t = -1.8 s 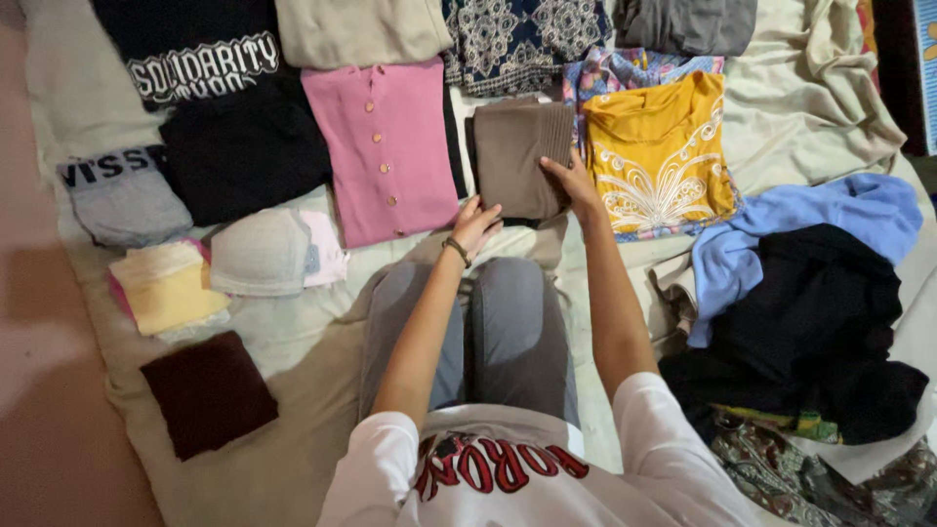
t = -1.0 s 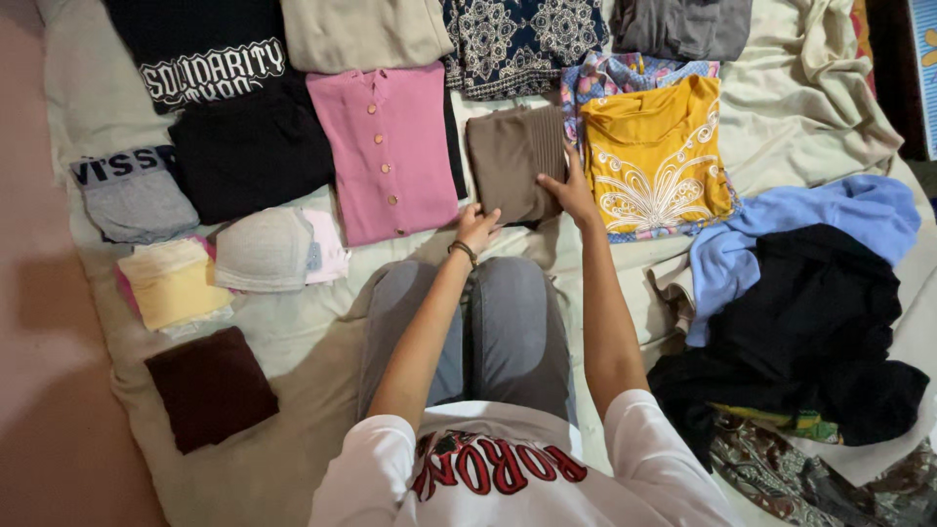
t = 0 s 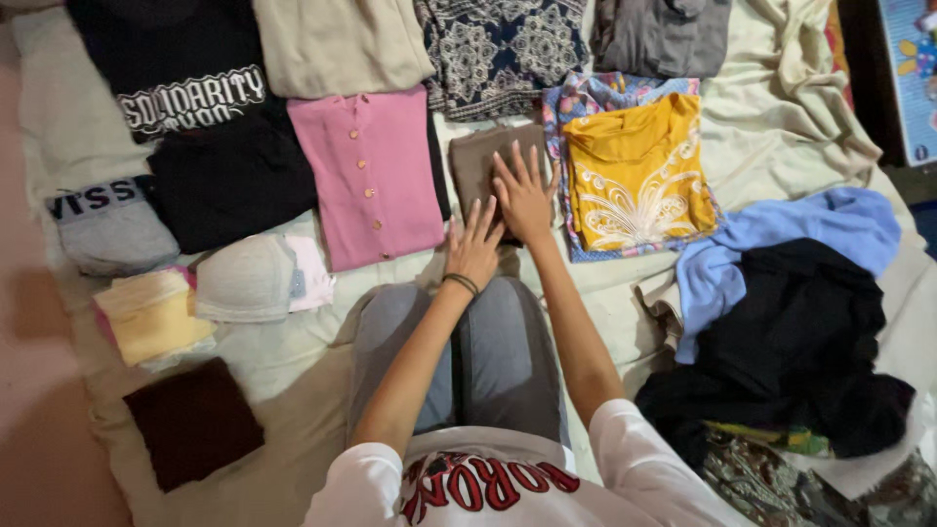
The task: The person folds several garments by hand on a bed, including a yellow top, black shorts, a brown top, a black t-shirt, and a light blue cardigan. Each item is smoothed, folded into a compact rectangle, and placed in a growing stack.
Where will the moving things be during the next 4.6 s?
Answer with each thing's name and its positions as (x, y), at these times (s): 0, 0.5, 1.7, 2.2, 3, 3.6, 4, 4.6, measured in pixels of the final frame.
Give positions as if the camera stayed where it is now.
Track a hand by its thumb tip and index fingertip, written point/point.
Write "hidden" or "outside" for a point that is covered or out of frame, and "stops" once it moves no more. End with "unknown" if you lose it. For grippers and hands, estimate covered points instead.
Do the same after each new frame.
black t-shirt with green-yellow logo: (783, 348) (783, 348) (753, 421) (578, 262) (502, 286) (519, 289) (527, 242) (481, 254)
left hand: (494, 256)/(500, 224) (522, 264)/(524, 251) (672, 419)/(677, 395) (532, 302)/(548, 267) (419, 272)/(339, 258) (454, 296)/(457, 273) (384, 204)/(373, 190) (383, 344)/(384, 330)
right hand: (496, 186)/(496, 160) (532, 257)/(529, 231) (568, 429)/(555, 417) (596, 359)/(621, 321) (702, 345)/(707, 314) (633, 354)/(626, 318) (700, 217)/(701, 198) (611, 336)/(601, 318)

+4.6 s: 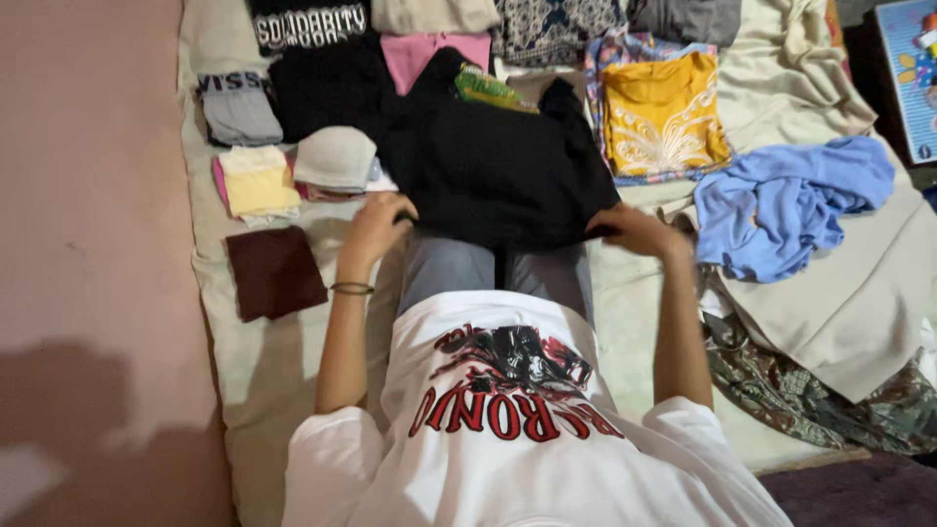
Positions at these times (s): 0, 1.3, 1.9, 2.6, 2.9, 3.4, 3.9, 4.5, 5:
black t-shirt with green-yellow logo: (495, 161) (520, 177) (588, 188) (527, 50) (542, 64) (521, 19) (514, 121) (497, 118) (493, 117)
left hand: (409, 226)/(411, 214) (462, 194)/(434, 162) (393, 90)/(379, 79) (267, 48)/(243, 30) (249, 2)/outside (276, 79)/(274, 44) (400, 239)/(395, 218) (366, 241)/(370, 230) (376, 246)/(387, 225)
right hand: (601, 241)/(593, 229) (698, 294)/(655, 284) (825, 186)/(835, 179) (915, 26)/outside outside (871, 27)/(861, 8) (662, 195)/(661, 177) (655, 196)/(649, 186) (657, 191)/(655, 185)

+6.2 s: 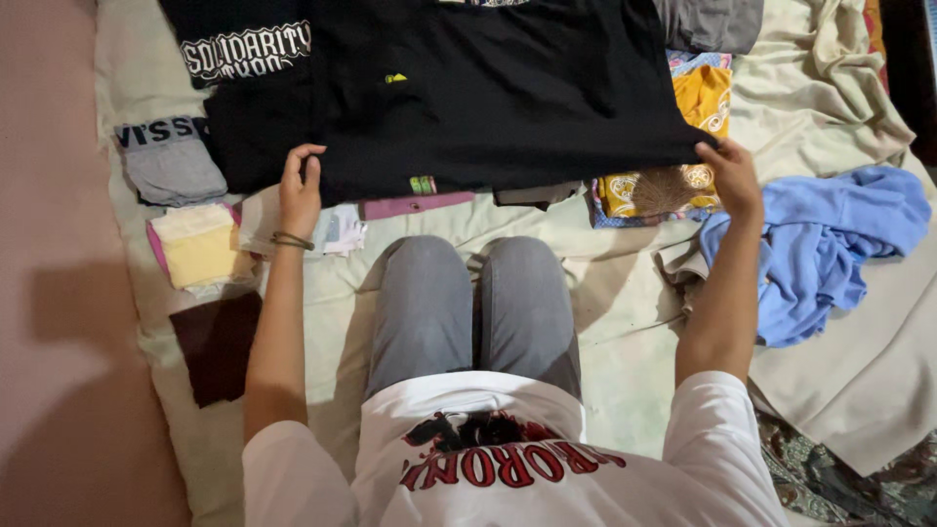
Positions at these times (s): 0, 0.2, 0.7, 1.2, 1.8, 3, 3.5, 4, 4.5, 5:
black t-shirt with green-yellow logo: (498, 95) (511, 105) (505, 116) (496, 120) (494, 111) (489, 110) (493, 97) (511, 86) (484, 79) (496, 57)
left hand: (316, 159)/(321, 151) (337, 179)/(343, 172) (354, 215)/(354, 180) (354, 197)/(349, 158) (357, 162)/(344, 123) (368, 176)/(372, 166) (437, 188)/(441, 150) (400, 83)/(394, 71) outside outside
right hand: (697, 145)/(695, 143) (706, 158)/(704, 155) (684, 173)/(689, 168) (624, 144)/(637, 130) (439, 117)/(448, 109) (497, 167)/(482, 146) (694, 130)/(721, 124) (689, 59)/(695, 49) outside outside

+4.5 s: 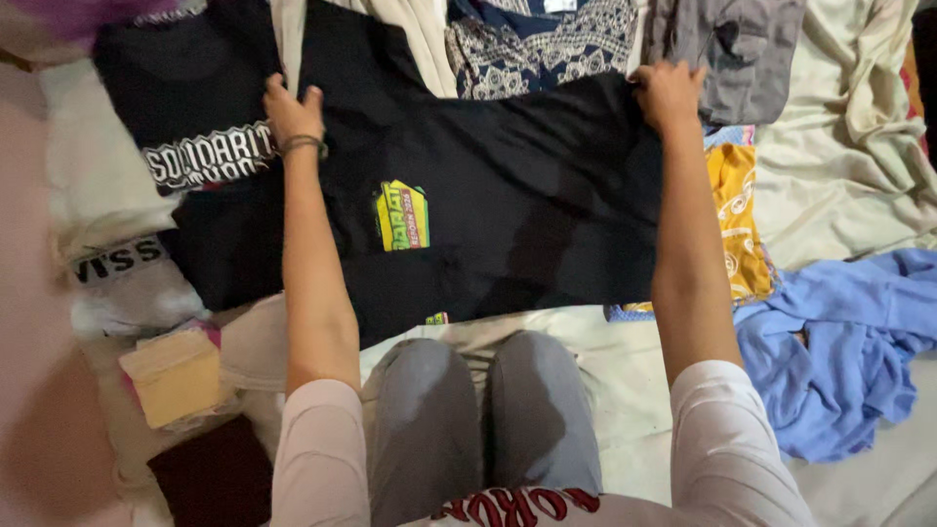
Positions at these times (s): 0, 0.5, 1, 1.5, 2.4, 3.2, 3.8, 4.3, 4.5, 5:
black t-shirt with green-yellow logo: (483, 198) (494, 179) (489, 172) (503, 251) (506, 260) (511, 259) (506, 253) (513, 259) (518, 260) (525, 247)
left hand: (321, 89)/(280, 67) (310, 75)/(292, 54) (282, 51)/(267, 53) (309, 244)/(301, 237) (310, 237)/(303, 243) (308, 232)/(299, 230) (348, 250)/(339, 252) (376, 271)/(355, 228) (372, 255)/(334, 225) (456, 256)/(450, 222)
right hand: (645, 87)/(642, 70) (679, 47)/(684, 19) (698, 34)/(690, 28) (698, 174)/(692, 169) (645, 215)/(650, 193) (595, 205)/(607, 179) (423, 246)/(436, 233) (441, 243)/(432, 233) (464, 240)/(458, 222) (606, 219)/(614, 192)

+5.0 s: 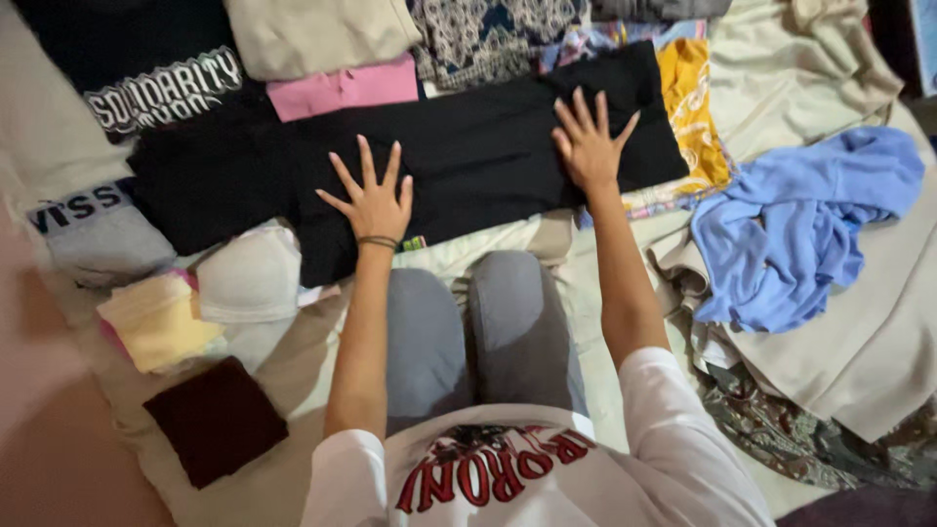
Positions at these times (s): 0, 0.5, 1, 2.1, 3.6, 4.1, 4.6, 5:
black t-shirt with green-yellow logo: (476, 164) (498, 147) (493, 152) (386, 184) (382, 173) (349, 217) (405, 210) (401, 206)
left hand: (407, 181)/(395, 145) (474, 166)/(454, 130) (503, 182)/(500, 152) (294, 203)/(298, 179) (378, 165)/(366, 151) (329, 224)/(354, 191) (372, 232)/(391, 206) (380, 248)/(399, 223)
right hand: (558, 130)/(564, 100) (642, 91)/(680, 81) (648, 109)/(663, 99) (315, 244)/(305, 196) (414, 169)/(401, 140) (383, 292)/(357, 277) (436, 190)/(422, 197) (425, 201)/(410, 208)

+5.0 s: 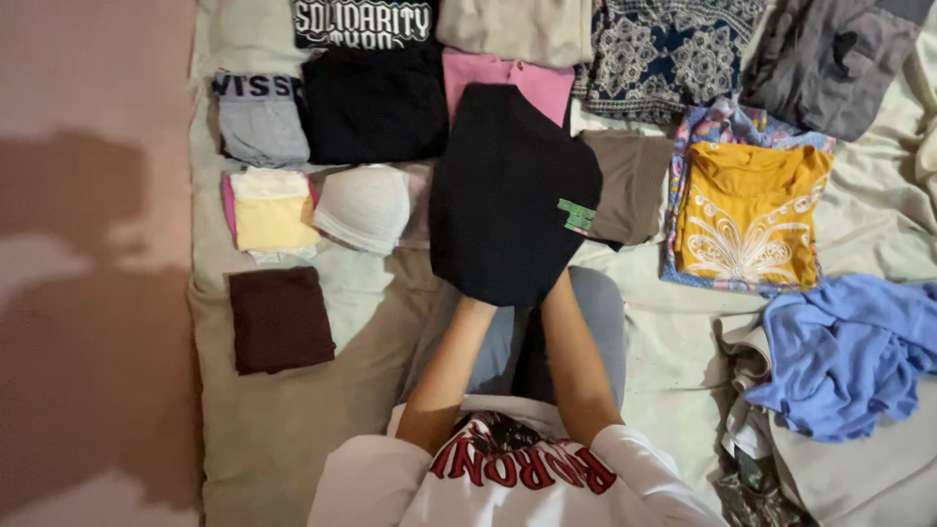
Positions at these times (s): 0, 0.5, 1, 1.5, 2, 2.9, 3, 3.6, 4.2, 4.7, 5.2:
black t-shirt with green-yellow logo: (509, 196) (478, 136) outside outside outside stops
light blue cardigan: (846, 354) (846, 354) (846, 354) (846, 354) (846, 354) (846, 354) (846, 354) (814, 320) (802, 326) (726, 298) (649, 241)
left hand: (479, 225)/(499, 211) (432, 172)/(456, 153) (354, 62)/(385, 40) (359, 39)/(339, 44) (411, 64)/(397, 31) (595, 255)/(607, 226) (643, 290)/(657, 263) (704, 371)/(714, 361) (659, 385)/(666, 385) (661, 324)/(681, 298) (617, 264)/(605, 244)
right hand: (527, 202)/(509, 203) (505, 102)/(484, 108) outside (445, 23)/(447, 1) (413, 79)/(408, 45) (593, 264)/(599, 236) (629, 294)/(641, 268) (748, 402)/(785, 396) (750, 368)/(757, 351) (659, 362)/(651, 349) (794, 299)/(784, 287)

